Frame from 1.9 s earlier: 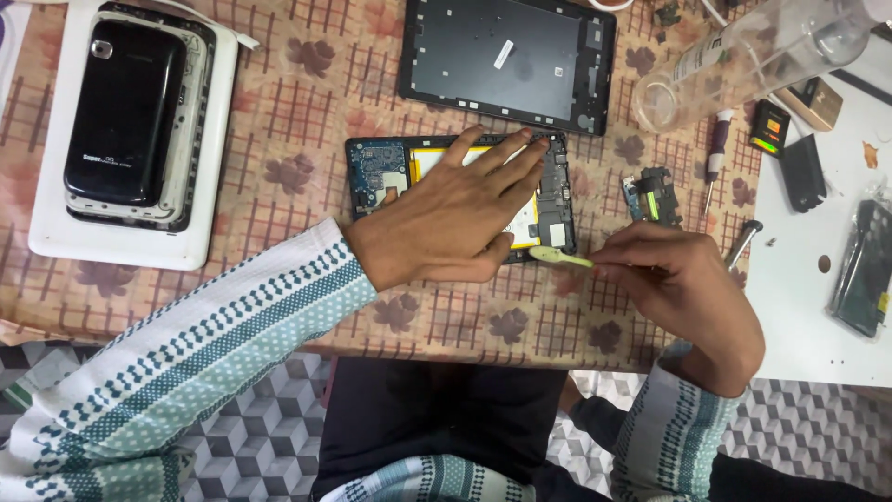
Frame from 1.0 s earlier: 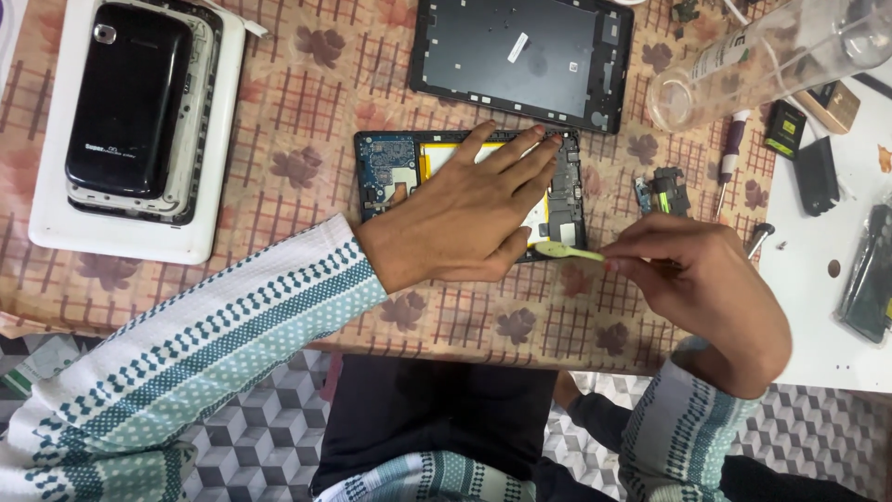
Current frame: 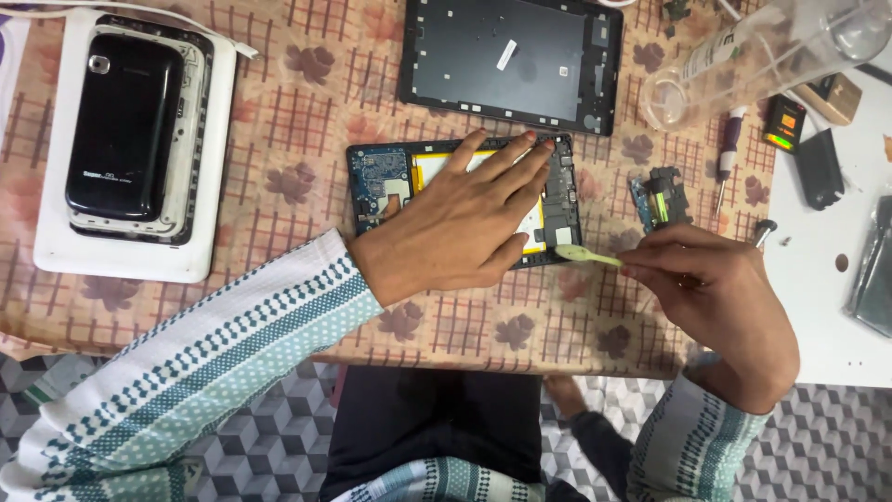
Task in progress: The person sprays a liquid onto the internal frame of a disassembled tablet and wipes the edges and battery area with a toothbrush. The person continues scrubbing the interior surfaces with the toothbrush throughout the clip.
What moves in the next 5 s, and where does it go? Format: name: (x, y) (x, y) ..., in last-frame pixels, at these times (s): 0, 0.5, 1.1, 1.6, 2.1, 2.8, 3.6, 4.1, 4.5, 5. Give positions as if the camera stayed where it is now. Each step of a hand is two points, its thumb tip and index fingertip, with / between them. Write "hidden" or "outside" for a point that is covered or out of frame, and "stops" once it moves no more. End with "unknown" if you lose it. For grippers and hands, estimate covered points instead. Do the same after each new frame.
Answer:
yellow-green toothbrush: (610, 261) (583, 262) (605, 262) (606, 263) (609, 262) (587, 260) (611, 259) (588, 259) (677, 265) (616, 258)
left hand: (518, 239)/(536, 170) (522, 240)/(540, 170) (519, 238)/(537, 170) (520, 235)/(539, 170) (522, 237)/(539, 172) (521, 240)/(537, 172) (519, 239)/(537, 175) (523, 241)/(538, 174) (527, 252)/(536, 174) (532, 258)/(532, 167)
right hand: (622, 267)/(613, 252) (615, 269)/(603, 254) (618, 269)/(609, 257) (643, 269)/(629, 248) (631, 266)/(616, 254) (619, 268)/(602, 252) (637, 264)/(621, 250) (614, 262)/(603, 252) (695, 284)/(693, 262) (637, 266)/(631, 253)

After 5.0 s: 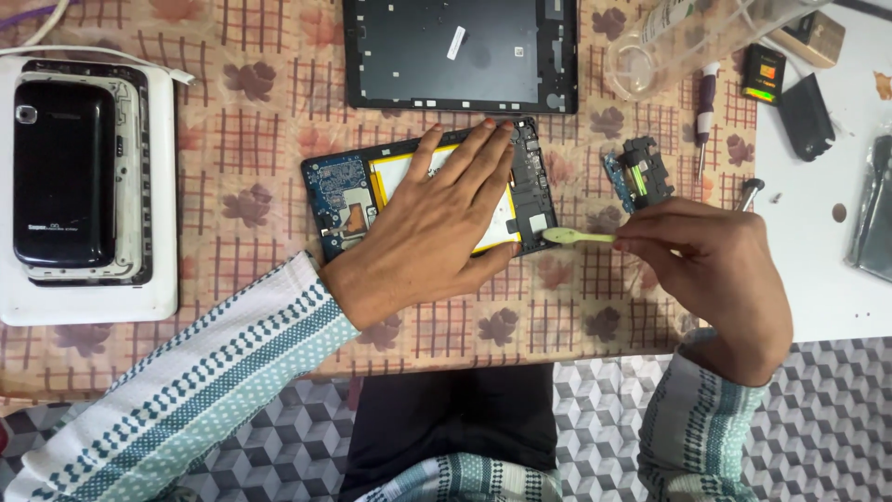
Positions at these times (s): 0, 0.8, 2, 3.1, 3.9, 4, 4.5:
yellow-green toothbrush: (601, 238) (590, 239) (541, 247) (539, 244) (562, 246) (570, 264) (572, 267)
right hand: (624, 246)/(617, 232) (619, 248)/(611, 235) (565, 327)/(552, 254) (557, 306)/(545, 262) (575, 307)/(566, 273) (577, 322)/(572, 275) (578, 319)/(572, 268)

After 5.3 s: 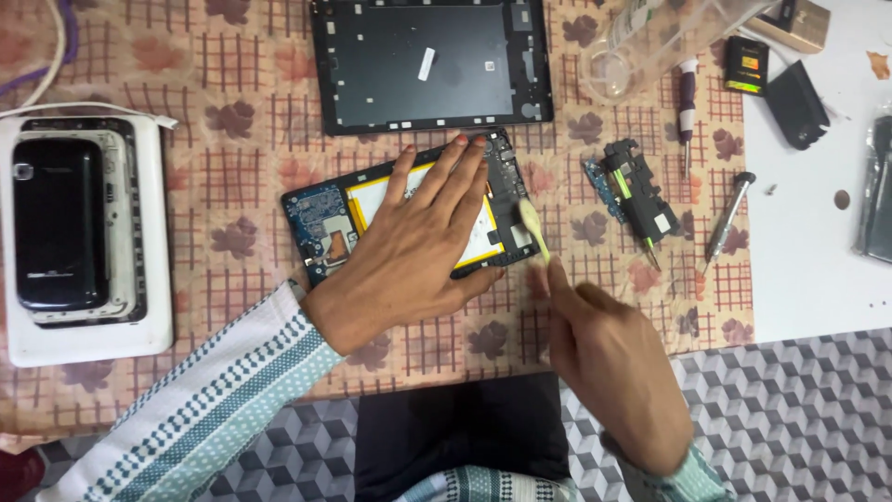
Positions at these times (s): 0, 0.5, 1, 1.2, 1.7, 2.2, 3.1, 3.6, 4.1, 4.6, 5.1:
yellow-green toothbrush: (544, 251) (550, 250) (554, 262) (543, 280) (526, 283) (542, 255) (549, 262) (518, 271) (548, 261) (567, 254) (559, 244)
right hand: (558, 307)/(546, 263) (559, 304)/(542, 277) (569, 321)/(554, 278) (553, 331)/(540, 278) (538, 335)/(527, 282) (560, 324)/(545, 277) (560, 323)/(547, 280) (524, 333)/(520, 283) (563, 327)/(547, 278) (589, 304)/(582, 267) (576, 298)/(566, 256)

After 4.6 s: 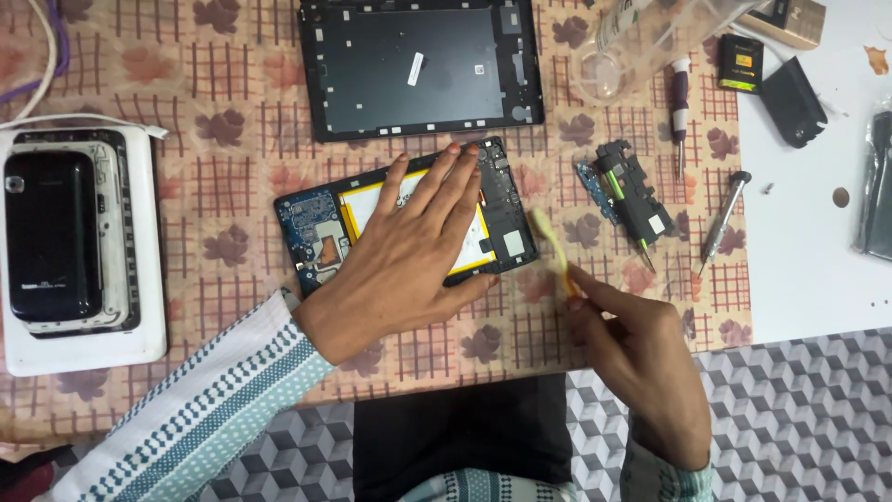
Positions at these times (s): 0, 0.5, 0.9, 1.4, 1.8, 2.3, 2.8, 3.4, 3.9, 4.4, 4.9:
yellow-green toothbrush: (562, 258) (553, 247) (552, 241) (553, 249) (559, 251) (558, 251) (559, 259) (566, 297) (558, 281) (555, 291) (547, 304)
right hand: (585, 308)/(578, 270) (571, 303)/(561, 260) (576, 293)/(559, 249) (591, 307)/(565, 260) (585, 302)/(558, 260) (584, 302)/(560, 265) (590, 309)/(568, 274) (577, 331)/(558, 287) (575, 327)/(557, 284) (562, 346)/(552, 299) (544, 359)/(543, 313)

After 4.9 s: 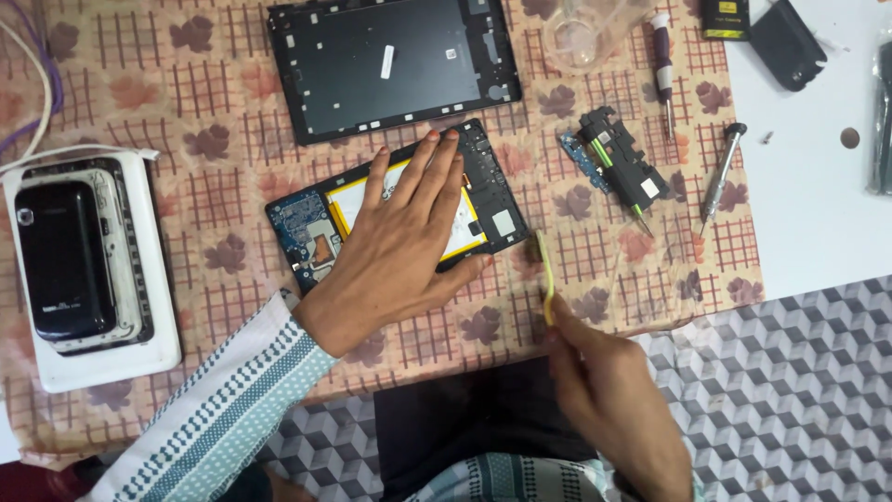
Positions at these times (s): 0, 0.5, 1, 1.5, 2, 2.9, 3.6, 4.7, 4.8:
yellow-green toothbrush: (549, 282) (535, 283) (488, 318) (522, 255) (504, 230) (509, 230) (517, 225) (536, 241) (523, 230)
left hand: (481, 258)/(454, 155) (479, 245)/(456, 159) (475, 240)/(452, 157) (476, 250)/(457, 163) stops
right hand: (550, 337)/(547, 292) (522, 341)/(526, 294) (508, 379)/(501, 332) (548, 311)/(536, 273) (529, 288)/(515, 249) (531, 284)/(513, 251) (531, 274)/(517, 239) (561, 285)/(543, 256) (548, 278)/(531, 243)

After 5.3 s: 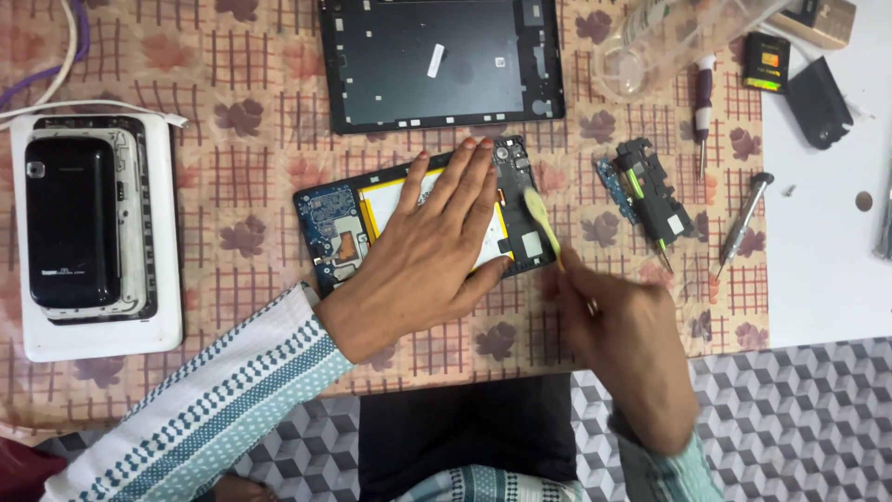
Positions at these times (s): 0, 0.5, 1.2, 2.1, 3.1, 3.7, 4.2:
yellow-green toothbrush: (553, 241) (549, 228) (573, 228) (577, 245) (529, 246) (524, 232) (532, 230)
left hand: (499, 265)/(486, 171) (499, 266)/(485, 170) (498, 268)/(486, 173) (501, 266)/(487, 172) (498, 272)/(484, 175) (500, 255)/(489, 207) (494, 250)/(487, 209)
right hand: (568, 284)/(560, 257) (565, 278)/(555, 244) (608, 266)/(585, 229) (594, 285)/(580, 254) (545, 302)/(537, 266) (538, 291)/(533, 250) (556, 292)/(545, 253)

